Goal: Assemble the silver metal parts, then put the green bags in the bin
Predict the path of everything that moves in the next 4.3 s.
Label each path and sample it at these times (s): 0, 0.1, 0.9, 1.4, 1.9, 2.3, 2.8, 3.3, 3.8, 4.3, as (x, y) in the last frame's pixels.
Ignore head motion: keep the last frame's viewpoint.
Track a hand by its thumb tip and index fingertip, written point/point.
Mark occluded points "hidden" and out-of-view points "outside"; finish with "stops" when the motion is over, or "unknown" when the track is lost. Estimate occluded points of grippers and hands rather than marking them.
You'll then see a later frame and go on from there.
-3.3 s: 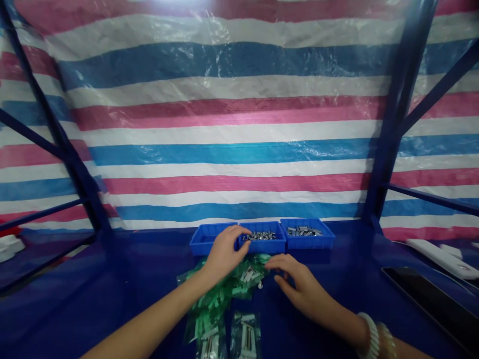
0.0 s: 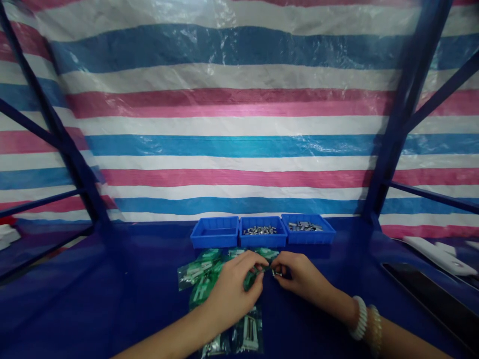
left hand: (258, 273)/(270, 268) (258, 274)/(270, 269) (273, 283)/(269, 277) (269, 270)/(272, 277) (270, 267)/(274, 266) (261, 238)/(264, 217) (258, 268)/(267, 257) (262, 276)/(272, 267) (270, 282)/(282, 280) (272, 276)/(273, 274)
right hand: (281, 276)/(271, 274) (282, 276)/(271, 273) (274, 278)/(275, 273) (277, 272)/(277, 280) (273, 266)/(268, 290) (279, 276)/(269, 278) (283, 278)/(275, 288) (280, 282)/(272, 284) (273, 280)/(272, 268) (279, 279)/(274, 277)

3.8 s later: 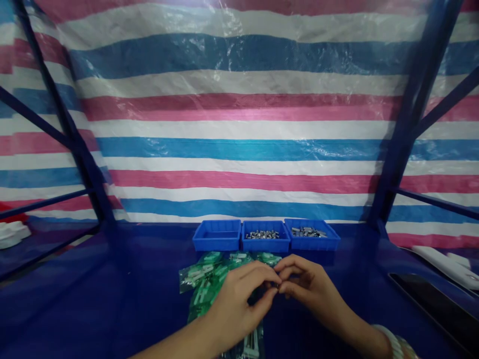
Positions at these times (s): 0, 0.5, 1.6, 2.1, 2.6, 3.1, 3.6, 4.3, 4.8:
small silver metal part: (278, 283) (277, 278) (264, 218) hidden hidden hidden hidden hidden hidden
clear-fronted green bag of screws: (251, 343) (251, 343) (251, 343) (251, 343) (251, 343) (251, 343) (260, 326) (263, 330) (262, 331)
clear-fronted green bag of screws: (214, 340) (214, 340) (214, 340) (214, 340) (214, 340) (225, 351) (223, 353) (230, 344) (229, 348)
pile of green bags: (208, 281) (208, 281) (208, 281) (232, 288) (247, 289) (253, 302) (250, 286) (256, 303) (246, 284)
left hand: (272, 287)/(284, 286) (274, 282)/(275, 279) (272, 217)/(271, 215) (216, 313)/(224, 268) outside/(244, 297) outside/(252, 305) (239, 272)/(243, 266) outside/(246, 284) (248, 248)/(246, 230)
right hand: (275, 285)/(274, 273) (282, 284)/(277, 282) (285, 253)/(283, 261) (280, 278)/(275, 261) (281, 275)/(276, 244) (286, 338)/(265, 263) (283, 268)/(270, 263) (280, 319)/(265, 274) (306, 242)/(295, 233)

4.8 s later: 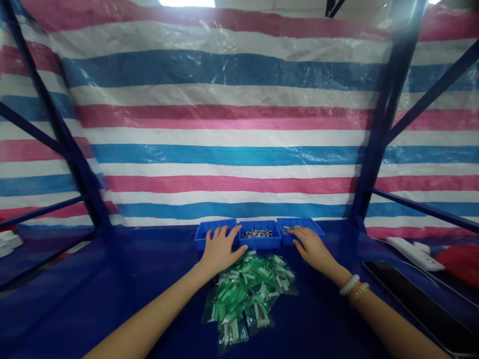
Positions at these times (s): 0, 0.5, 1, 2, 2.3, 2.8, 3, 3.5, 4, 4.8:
small green parts bag: hidden hidden hidden (259, 264) (259, 272) (225, 219) (225, 233) (228, 235) stops
small green parts bag: hidden hidden hidden hidden hidden hidden (283, 277) (282, 275) (276, 253) (261, 263)
left hand: (245, 248)/(242, 231) (238, 248)/(241, 234) (240, 255)/(245, 247) (251, 274)/(253, 279) (247, 285)/(256, 289) (224, 224)/(223, 224) (224, 229)/(222, 226) (226, 232)/(225, 227) (257, 265)/(256, 247) (254, 268)/(254, 269)
right hand: (296, 240)/(286, 232) (296, 243)/(289, 239) (284, 263)/(274, 261) (266, 269)/(266, 272) (277, 280)/(268, 281) (269, 252)/(265, 240) (273, 246)/(269, 246) (285, 273)/(279, 261) (275, 256)/(278, 262) (268, 266)/(268, 264)

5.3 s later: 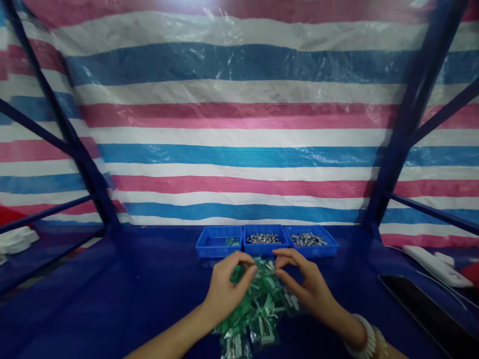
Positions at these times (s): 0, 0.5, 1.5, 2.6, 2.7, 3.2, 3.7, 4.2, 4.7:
small green parts bag: (262, 269) (231, 240) (231, 240) (231, 240) (231, 240) hidden hidden hidden hidden
small green parts bag: hidden hidden hidden (269, 289) (269, 288) (226, 232) (232, 240) stops
small green parts bag: (292, 302) (292, 302) (292, 302) (292, 302) (292, 302) (292, 302) (301, 302) (284, 265) (270, 284)
left hand: (251, 262)/(251, 263) (233, 231)/(232, 227) (268, 277)/(272, 283) (255, 310)/(263, 319) (258, 308)/(267, 315) (226, 222)/(225, 219) (235, 237)/(236, 232) (275, 294)/(267, 268) (263, 285)/(262, 284)
right hand: (279, 270)/(275, 257) (290, 249)/(286, 246) (281, 263)/(276, 255) (294, 295)/(284, 299) (291, 289)/(282, 288) (292, 255)/(290, 242) (302, 290)/(288, 279) (282, 270)/(291, 266) (275, 286)/(273, 283)

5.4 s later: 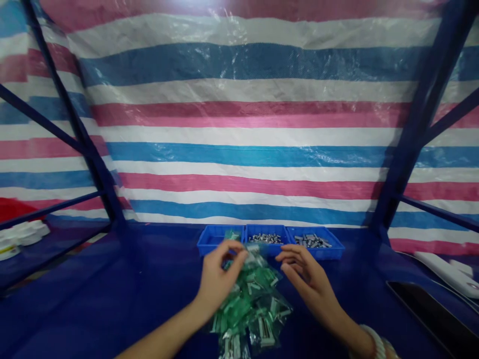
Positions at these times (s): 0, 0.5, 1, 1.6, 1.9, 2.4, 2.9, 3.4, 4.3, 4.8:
small green parts bag: (253, 257) (233, 238) (233, 239) (233, 239) (233, 239) (233, 239) (233, 239) (233, 239) hidden hidden
small green parts bag: hidden hidden (260, 278) (268, 275) (265, 274) (272, 286) (272, 289) (259, 266) (233, 237) (233, 237)
left hand: (241, 248)/(241, 249) (231, 227)/(229, 223) (252, 267)/(254, 265) (260, 273)/(260, 259) (264, 273)/(261, 271) (274, 289)/(265, 282) (260, 295)/(269, 301) (250, 261)/(246, 255) (239, 261)/(238, 260) (231, 278)/(233, 270)
right hand: (285, 264)/(283, 250) (287, 255)/(285, 252) (271, 278)/(269, 278) (274, 269)/(279, 272) (273, 275)/(278, 274) (274, 271)/(273, 270) (283, 284)/(281, 292) (282, 266)/(279, 259) (272, 271)/(268, 280) (273, 271)/(268, 281)

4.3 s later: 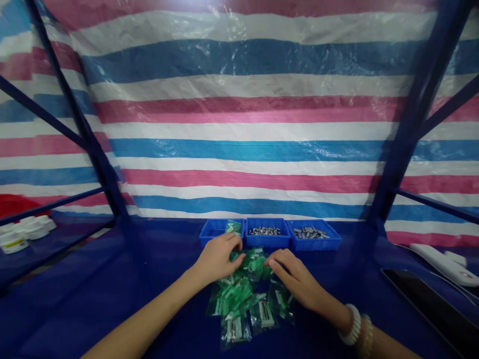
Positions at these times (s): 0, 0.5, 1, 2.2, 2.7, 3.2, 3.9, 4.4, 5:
small green parts bag: hidden (235, 262) (249, 251) (238, 236) (235, 227) stops
small green parts bag: hidden hidden hidden (257, 264) (257, 264) (256, 265) (259, 262) (264, 271) (235, 249)
left hand: (239, 250)/(238, 250) (232, 267)/(234, 259) (255, 262)/(241, 262) (232, 234)/(232, 233) (234, 223)/(230, 221) (247, 254)/(243, 245) (260, 272)/(255, 264) (251, 284)/(260, 293) (232, 243)/(233, 243)
right hand: (271, 259)/(267, 267) (272, 259)/(267, 268) (266, 264)/(263, 258) (277, 265)/(271, 255) (280, 253)/(277, 251) (277, 271)/(268, 266) (269, 270)/(266, 265) (278, 276)/(277, 287) (271, 267)/(268, 264)

